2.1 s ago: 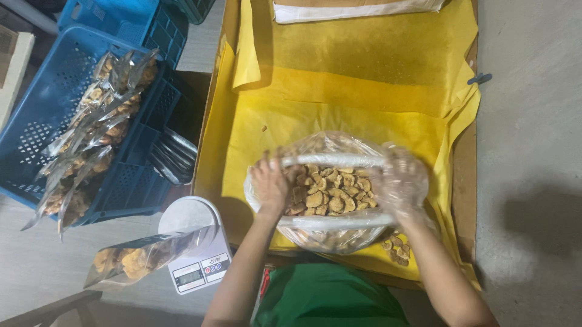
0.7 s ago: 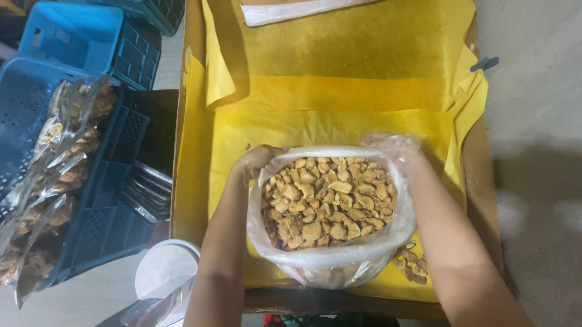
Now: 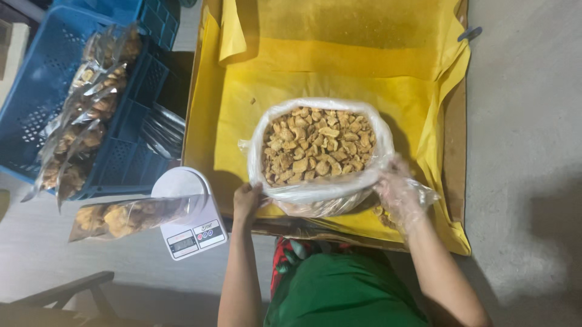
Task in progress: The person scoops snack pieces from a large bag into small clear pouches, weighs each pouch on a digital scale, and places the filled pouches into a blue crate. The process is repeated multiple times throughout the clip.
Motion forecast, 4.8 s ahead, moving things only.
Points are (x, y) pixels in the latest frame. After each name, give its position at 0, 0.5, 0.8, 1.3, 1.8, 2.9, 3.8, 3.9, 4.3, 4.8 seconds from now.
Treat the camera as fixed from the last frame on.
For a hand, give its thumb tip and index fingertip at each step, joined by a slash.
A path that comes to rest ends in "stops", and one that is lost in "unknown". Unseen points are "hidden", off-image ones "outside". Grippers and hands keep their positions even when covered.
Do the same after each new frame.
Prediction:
large plastic bag of snack pieces: (319, 151) (323, 155) (324, 155) (321, 159) (309, 165) (319, 165) (319, 164) (323, 164) (319, 161) (319, 161)
left hand: (260, 186)/(263, 188) (270, 185)/(259, 187) (263, 182)/(272, 181) (260, 149)/(245, 150) (229, 148)/(236, 157) (283, 160)/(281, 151) (274, 163)/(270, 163) (269, 155)/(266, 164) (296, 165)/(290, 149) (293, 172)/(288, 159)
right hand: (377, 172)/(381, 160) (377, 191)/(391, 186) (375, 195)/(372, 192) (389, 164)/(390, 160) (380, 158)/(383, 146) (410, 171)/(393, 162) (412, 201)/(408, 193) (409, 199)/(405, 196) (416, 200)/(409, 190) (387, 177)/(378, 157)

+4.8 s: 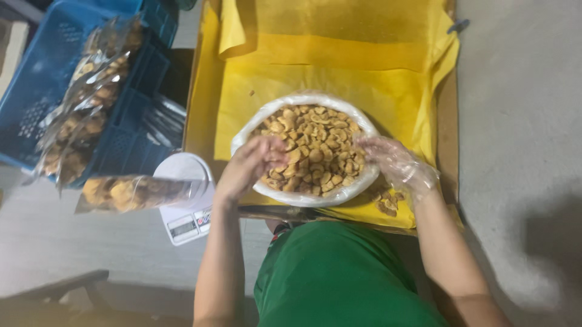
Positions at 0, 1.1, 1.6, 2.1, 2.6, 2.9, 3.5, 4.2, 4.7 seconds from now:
clear pouch with foil back: (138, 193) (138, 193) (140, 156) (217, 51) (257, 68) (261, 78) (256, 118) (267, 150) (267, 146)
left hand: (282, 152)/(279, 142) (104, 246)/(43, 207) (116, 152)/(117, 149) (158, 14)/(158, 30) (219, 22)/(235, 21) (222, 71)/(226, 67) (236, 79)/(235, 78) (260, 148)/(254, 133) (250, 143)/(256, 119)
right hand: (373, 160)/(365, 141) (282, 144)/(277, 132) (267, 148)/(259, 139) (294, 100)/(277, 92) (308, 97)/(291, 83) (300, 111)/(287, 91) (324, 93)/(312, 75) (330, 108)/(326, 112) (307, 125)/(303, 120)

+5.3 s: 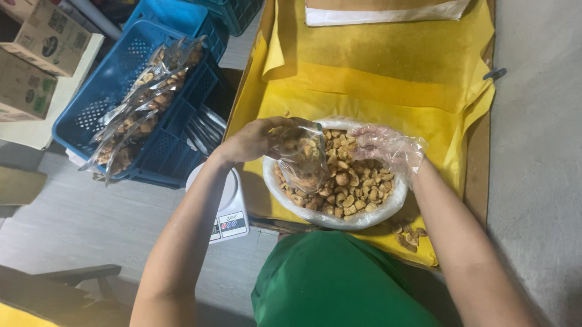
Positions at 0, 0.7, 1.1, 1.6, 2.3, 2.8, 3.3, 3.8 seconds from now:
clear pouch with foil back: (302, 158) (306, 159) (305, 159) (310, 161) (316, 163) (327, 205) (320, 209) (329, 214)
left hand: (284, 143)/(297, 123) (289, 143)/(298, 129) (286, 145)/(294, 131) (303, 143)/(314, 123) (315, 149)/(316, 147) (315, 167)/(308, 170) (317, 158)/(321, 151) (331, 182)/(326, 175)
right hand: (368, 138)/(359, 133) (352, 155)/(348, 152) (357, 149)/(353, 143) (332, 130)/(317, 127) (329, 152)/(323, 113) (327, 167)/(323, 138) (335, 163)/(325, 149) (377, 178)/(365, 148)

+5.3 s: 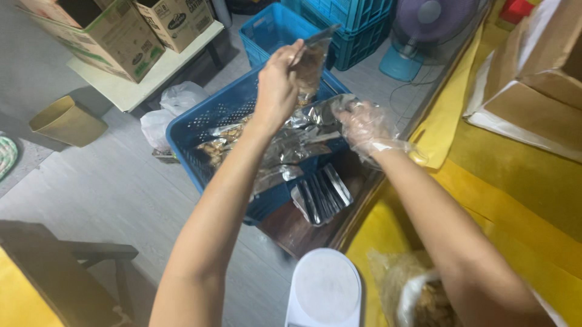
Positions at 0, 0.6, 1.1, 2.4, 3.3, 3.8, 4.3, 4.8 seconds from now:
clear pouch with foil back: (309, 65) (338, 95) (334, 107) stops
clear pouch with foil back: hidden hidden hidden (355, 218) (542, 326) (544, 311) outside outside
left hand: (289, 73)/(302, 40) (336, 100)/(344, 79) (329, 88)/(327, 102) (359, 230)/(358, 227) outside outside/(545, 312) outside/(498, 266) (447, 274)/(450, 264)
right hand: (351, 132)/(337, 113) (302, 126)/(308, 122) (398, 124)/(397, 123) (424, 257)/(415, 240) outside outside outside outside

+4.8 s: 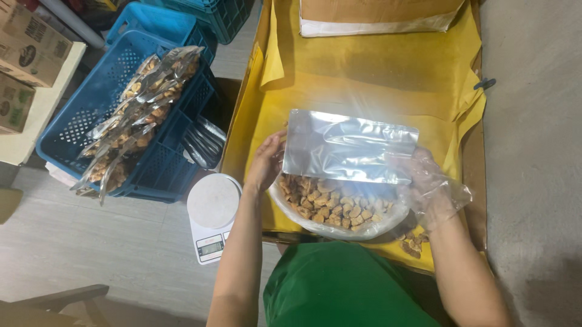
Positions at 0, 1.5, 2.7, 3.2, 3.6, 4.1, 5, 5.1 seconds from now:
clear pouch with foil back: (350, 147) (343, 158) (260, 127) (248, 162) (258, 164) (355, 163) (352, 153) (348, 153)
handful of snack pieces: hidden hidden hidden hidden (320, 190) (381, 130) (352, 162) (347, 160)
left hand: (281, 142)/(286, 136) (294, 148)/(297, 151) (241, 142)/(252, 107) (219, 180)/(225, 148) (236, 177)/(244, 146) (350, 177)/(346, 141) (345, 167)/(346, 131) (340, 168)/(342, 131)
right hand: (393, 168)/(392, 153) (399, 176)/(391, 153) (312, 208)/(310, 166) (328, 204)/(309, 178) (324, 202)/(314, 175) (394, 123)/(393, 102) (382, 129)/(377, 119) (398, 113)/(394, 106)

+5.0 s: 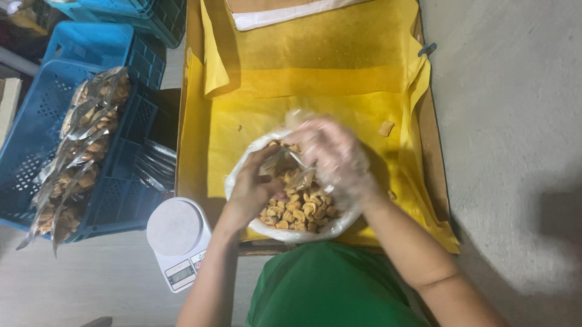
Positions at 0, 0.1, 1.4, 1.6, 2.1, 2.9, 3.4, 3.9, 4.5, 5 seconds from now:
clear pouch with foil back: (289, 170) (283, 172) (247, 192) (243, 195) (237, 200) (294, 196) (303, 188) (299, 195) (247, 218) (248, 217)
handful of snack pieces: (291, 179) (283, 179) (243, 198) (241, 201) (235, 205) hidden hidden hidden hidden hidden
handful of snack pieces: hidden hidden hidden hidden (306, 192) (312, 152) (314, 164) (284, 188) (242, 219) (242, 218)
left hand: (282, 187)/(280, 146) (275, 191)/(275, 148) (236, 213)/(238, 172) (228, 217)/(232, 177) (223, 224)/(226, 181) (290, 210)/(287, 169) (309, 203)/(296, 160) (297, 205)/(294, 174) (236, 228)/(255, 185) (240, 235)/(246, 200)
right hand: (315, 139)/(309, 128) (337, 113)/(333, 105) (297, 205)/(312, 162) (284, 204)/(293, 167) (297, 208)/(292, 183) (308, 153)/(321, 117) (317, 155)/(320, 135) (298, 179)/(286, 166) (305, 174)/(302, 166) (289, 203)/(283, 175)

